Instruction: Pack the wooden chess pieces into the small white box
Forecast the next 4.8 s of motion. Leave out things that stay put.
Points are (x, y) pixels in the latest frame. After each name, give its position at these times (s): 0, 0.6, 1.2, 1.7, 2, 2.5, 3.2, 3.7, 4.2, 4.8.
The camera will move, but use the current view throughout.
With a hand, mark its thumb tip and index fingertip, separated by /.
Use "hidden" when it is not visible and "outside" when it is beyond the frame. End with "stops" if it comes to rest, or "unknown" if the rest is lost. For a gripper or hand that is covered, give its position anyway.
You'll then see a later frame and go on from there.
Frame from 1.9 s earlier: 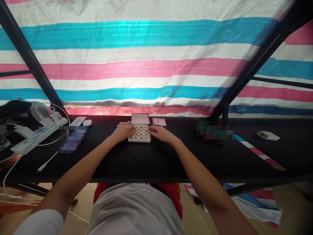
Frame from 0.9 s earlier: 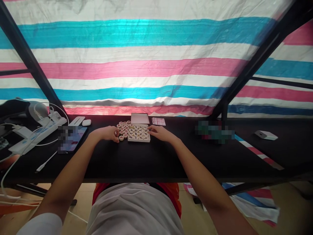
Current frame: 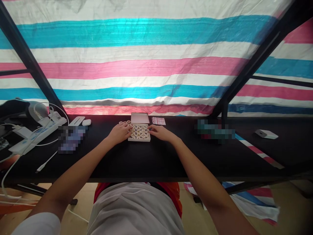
round wooden chess piece: hidden hidden (117, 130) (123, 125) hidden hidden hidden hidden hidden hidden
round wooden chess piece: hidden hidden hidden hidden hidden hidden (114, 124) (129, 134) hidden hidden
round wooden chess piece: (121, 137) (121, 137) (121, 137) (121, 137) (121, 137) (121, 137) (121, 137) (121, 136) (120, 136) (131, 132)
left hand: (131, 132)/(131, 129) (129, 128)/(129, 127) (116, 135)/(118, 133) (127, 127)/(125, 127) (133, 134)/(131, 135) (124, 124)/(124, 125) (117, 126)/(115, 126) (131, 137)/(132, 139) (123, 140)/(122, 138) (135, 134)/(136, 132)

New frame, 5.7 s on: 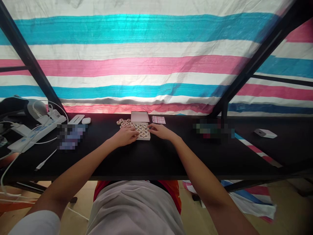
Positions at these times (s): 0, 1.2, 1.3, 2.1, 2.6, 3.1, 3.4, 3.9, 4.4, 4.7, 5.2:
round wooden chess piece: (118, 123) (118, 123) (118, 123) (118, 123) (118, 123) (118, 123) (119, 123) (125, 123) hidden hidden hidden
left hand: (137, 136)/(139, 135) (121, 132)/(120, 131) (120, 131)/(120, 130) (136, 132)/(135, 132) (138, 134)/(138, 132) (137, 132)/(139, 127) (120, 125)/(122, 122) (128, 125)/(127, 125) (135, 128)/(137, 128) (137, 131)/(137, 129) (139, 134)/(138, 127)

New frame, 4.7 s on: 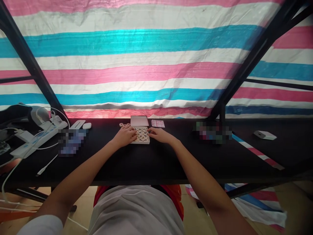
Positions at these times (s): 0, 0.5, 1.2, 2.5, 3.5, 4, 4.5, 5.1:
left hand: (137, 135)/(137, 133) (138, 138)/(138, 131) (123, 140)/(124, 135) (128, 128)/(128, 128) (124, 132)/(122, 131) (142, 141)/(144, 140) (142, 140)/(140, 142) (120, 132)/(119, 131)

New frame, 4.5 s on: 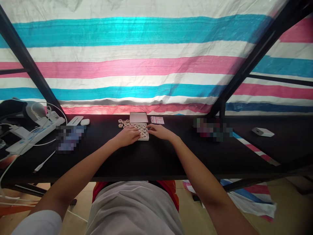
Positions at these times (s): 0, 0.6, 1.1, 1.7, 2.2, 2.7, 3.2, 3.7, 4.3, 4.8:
round wooden chess piece: (120, 125) (118, 126) (138, 131) hidden hidden hidden hidden hidden hidden hidden
round wooden chess piece: (124, 131) (124, 131) (124, 130) (123, 130) (120, 130) (137, 126) hidden hidden hidden hidden
round wooden chess piece: (120, 121) (120, 121) (120, 121) (120, 121) (120, 121) (120, 121) (119, 122) (119, 123) (139, 123) hidden
left hand: (141, 137)/(139, 138) (119, 128)/(118, 128) (139, 131)/(138, 132) (123, 133)/(125, 130) (120, 132)/(118, 132) (137, 128)/(138, 128) (123, 121)/(126, 120) (120, 124)/(119, 124) (140, 125)/(141, 126) (125, 128)/(128, 126)

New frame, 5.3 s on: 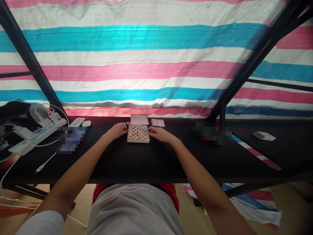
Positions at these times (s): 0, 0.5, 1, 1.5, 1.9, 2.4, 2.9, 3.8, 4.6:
left hand: (127, 131)/(125, 133) (122, 133)/(123, 133) (131, 128)/(134, 126) (141, 134)/(143, 132) (132, 126)/(135, 121) (122, 128)/(123, 126) (121, 128)/(122, 126) (145, 132)/(145, 133) (120, 130)/(122, 127)
right hand: (148, 134)/(146, 131) (147, 131)/(146, 128) (145, 130)/(141, 128) (142, 134)/(139, 130) (144, 129)/(144, 127) (145, 127)/(145, 125) (143, 128)/(144, 127) (151, 130)/(146, 131) (145, 130)/(146, 128)

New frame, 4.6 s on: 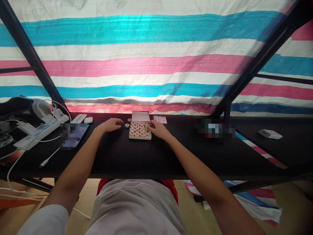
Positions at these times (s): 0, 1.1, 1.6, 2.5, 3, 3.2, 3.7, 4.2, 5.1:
folded white paper chessboard with red lines: (160, 119) (160, 119) (160, 119) (160, 119) (159, 118) (159, 119) (162, 121) (163, 122) (145, 125)
round wooden chess piece: (127, 125) (127, 124) (131, 120) hidden hidden hidden hidden hidden hidden
round wooden chess piece: (130, 119) (130, 119) (128, 120) (124, 121) (142, 128) hidden hidden hidden hidden
left hand: (121, 126)/(124, 123) (128, 127)/(129, 126) (136, 122)/(134, 122) (126, 122)/(124, 123) (144, 131)/(143, 131) (147, 136)/(146, 136) (148, 135)/(145, 137) (147, 136)/(145, 136) (139, 122)/(139, 122)
right hand: (147, 127)/(147, 125) (151, 127)/(148, 127) (152, 126)/(148, 125) (152, 128)/(147, 126) (160, 121)/(159, 117) (160, 123)/(161, 119) (163, 123)/(166, 119) (165, 123)/(164, 118) (148, 122)/(148, 119)

